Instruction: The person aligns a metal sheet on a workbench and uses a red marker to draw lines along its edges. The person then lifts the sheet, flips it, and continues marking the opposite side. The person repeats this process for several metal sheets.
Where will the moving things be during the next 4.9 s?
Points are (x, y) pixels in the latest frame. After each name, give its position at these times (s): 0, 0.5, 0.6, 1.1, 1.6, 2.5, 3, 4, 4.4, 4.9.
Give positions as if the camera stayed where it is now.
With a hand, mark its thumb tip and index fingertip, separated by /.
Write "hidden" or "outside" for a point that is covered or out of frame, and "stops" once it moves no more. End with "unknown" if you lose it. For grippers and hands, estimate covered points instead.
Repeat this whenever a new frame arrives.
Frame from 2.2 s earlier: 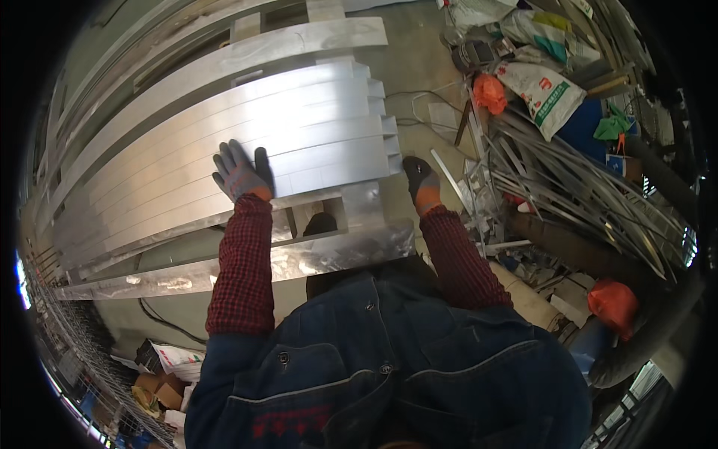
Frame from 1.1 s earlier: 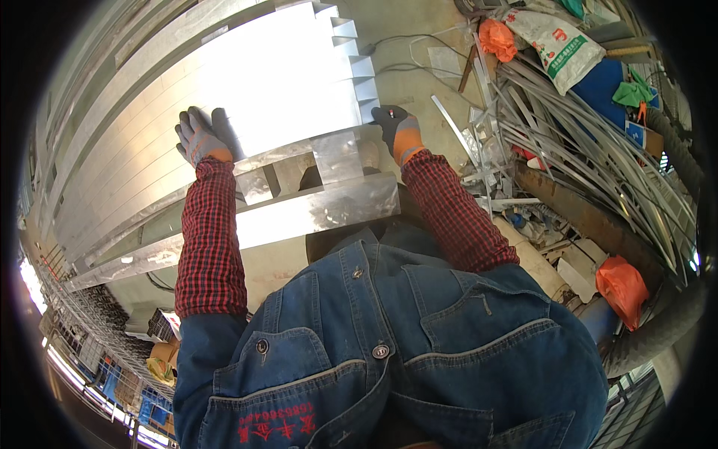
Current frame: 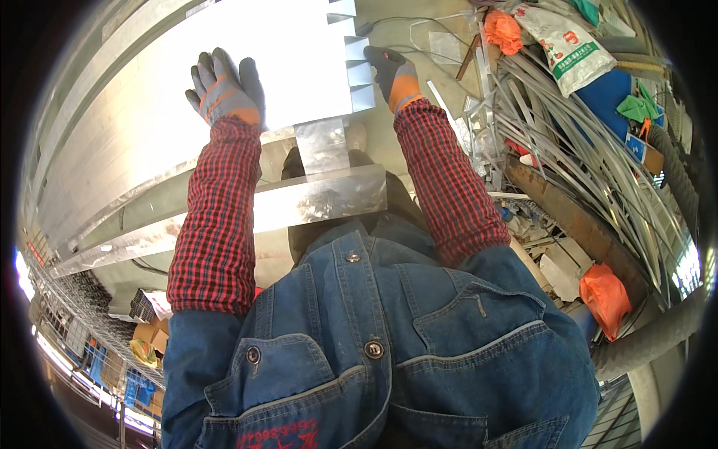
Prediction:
row of aluminium square tubes: (208, 79) (211, 87) stops
right hand: (367, 51)/(367, 57) (364, 51)/(365, 56) (364, 51)/(365, 55) (363, 50)/(363, 56) (362, 52)/(364, 59) (351, 30)/(351, 32) (354, 30)/(355, 31) (361, 26)/(360, 36) (358, 29)/(358, 33) (376, 11)/(360, 23)

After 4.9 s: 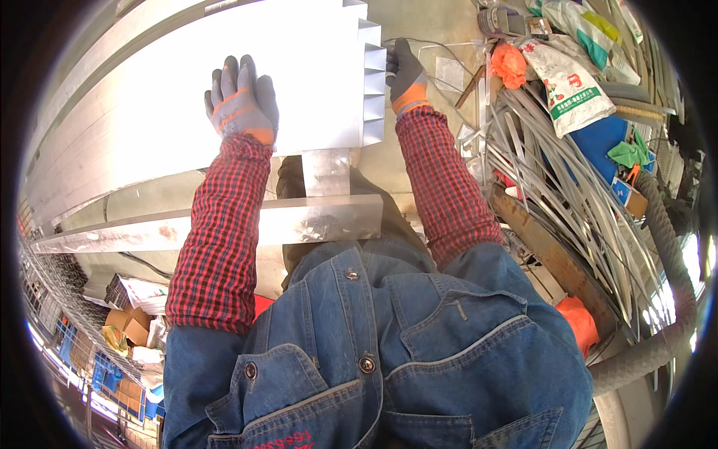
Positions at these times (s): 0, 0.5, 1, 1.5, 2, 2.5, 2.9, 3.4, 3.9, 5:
right hand: (398, 40)/(380, 48) (376, 37)/(376, 35) (378, 36)/(376, 37) (377, 36)/(375, 37) (375, 36)/(372, 38) (378, 36)/(373, 40) (384, 31)/(379, 35) (370, 14)/(365, 16) (379, 17)/(378, 17) (379, 20)/(382, 19)

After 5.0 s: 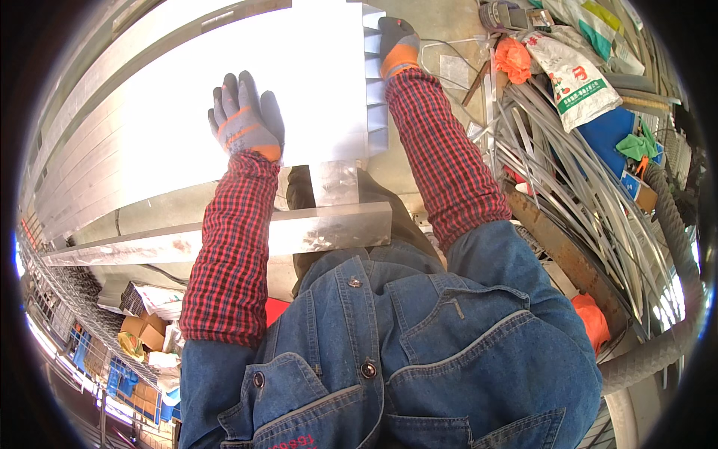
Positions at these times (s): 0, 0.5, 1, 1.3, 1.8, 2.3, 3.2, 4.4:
row of aluminium square tubes: (220, 104) (219, 105) (219, 105) (220, 105) (154, 138) (99, 169) (93, 169) (166, 104)
right hand: (378, 23)/(382, 22) (381, 22)/(380, 23) (382, 19)/(380, 25) (387, 23)/(391, 26) (441, 79)/(440, 67) (249, 13)/outside (145, 79)/(144, 71) (415, 250)/(414, 248)

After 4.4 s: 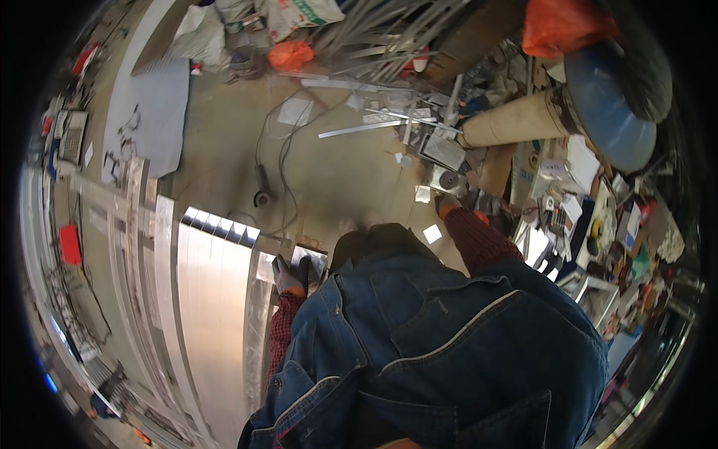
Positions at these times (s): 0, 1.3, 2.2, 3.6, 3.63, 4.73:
short narrow metal bar: hidden hidden hidden (211, 259) (211, 253) (232, 209)
left hand: (307, 258)/(277, 252) (302, 289)/(276, 297) (313, 273)/(279, 281) (256, 277)/(247, 269) (260, 275)/(247, 269) (230, 316)/(217, 326)
right hand: (438, 204)/(439, 203) (413, 133)/(416, 130) (393, 144)/(388, 139) (229, 286)/(222, 280) (230, 281)/(224, 275) (232, 217)/(229, 202)

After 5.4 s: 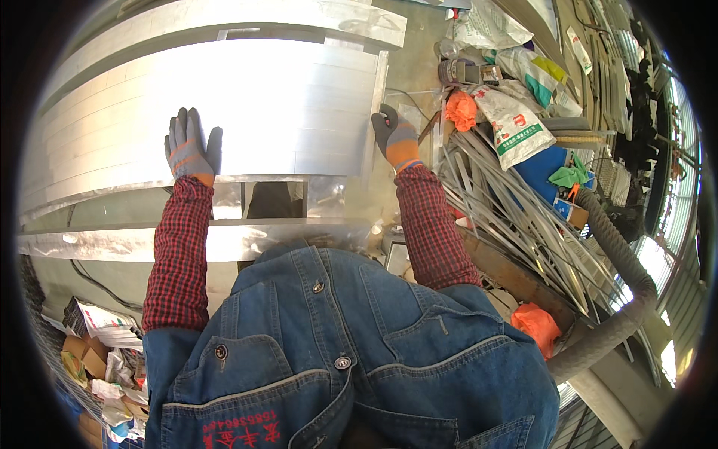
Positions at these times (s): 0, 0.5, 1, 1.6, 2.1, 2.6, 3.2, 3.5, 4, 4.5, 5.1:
row of aluminium square tubes: (196, 110) (196, 110) (196, 110) (196, 110) (196, 110) (220, 101) (222, 102) (220, 106) stops
left hand: (213, 129)/(189, 109) (216, 128)/(191, 108) (215, 129)/(191, 109) (216, 111)/(194, 89) (230, 53)/(209, 37) (243, 58)/(223, 41) (249, 58)/(224, 42) (247, 58)/(220, 45) (243, 59)/(220, 41) (232, 52)/(212, 35) (238, 85)/(223, 57)

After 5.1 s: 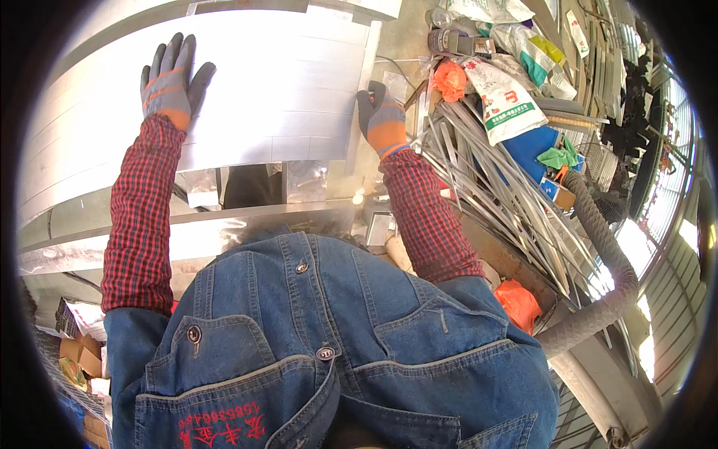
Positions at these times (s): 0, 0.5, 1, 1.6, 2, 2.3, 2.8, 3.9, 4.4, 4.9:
left hand: (207, 62)/(190, 33) (202, 64)/(187, 37) (201, 58)/(187, 33) (209, 24)/(185, 12) (204, 23)/(183, 15) (199, 23)/(181, 16) (201, 23)/(181, 16) (204, 22)/(183, 13) (196, 26)/(184, 14) (209, 20)/(188, 11)
right hand: (361, 94)/(369, 88) (363, 95)/(369, 89) (363, 96)/(369, 91) (355, 97)/(363, 94) (358, 98)/(360, 93) (360, 98)/(356, 95) (356, 95)/(352, 91) (355, 94)/(361, 90) stops

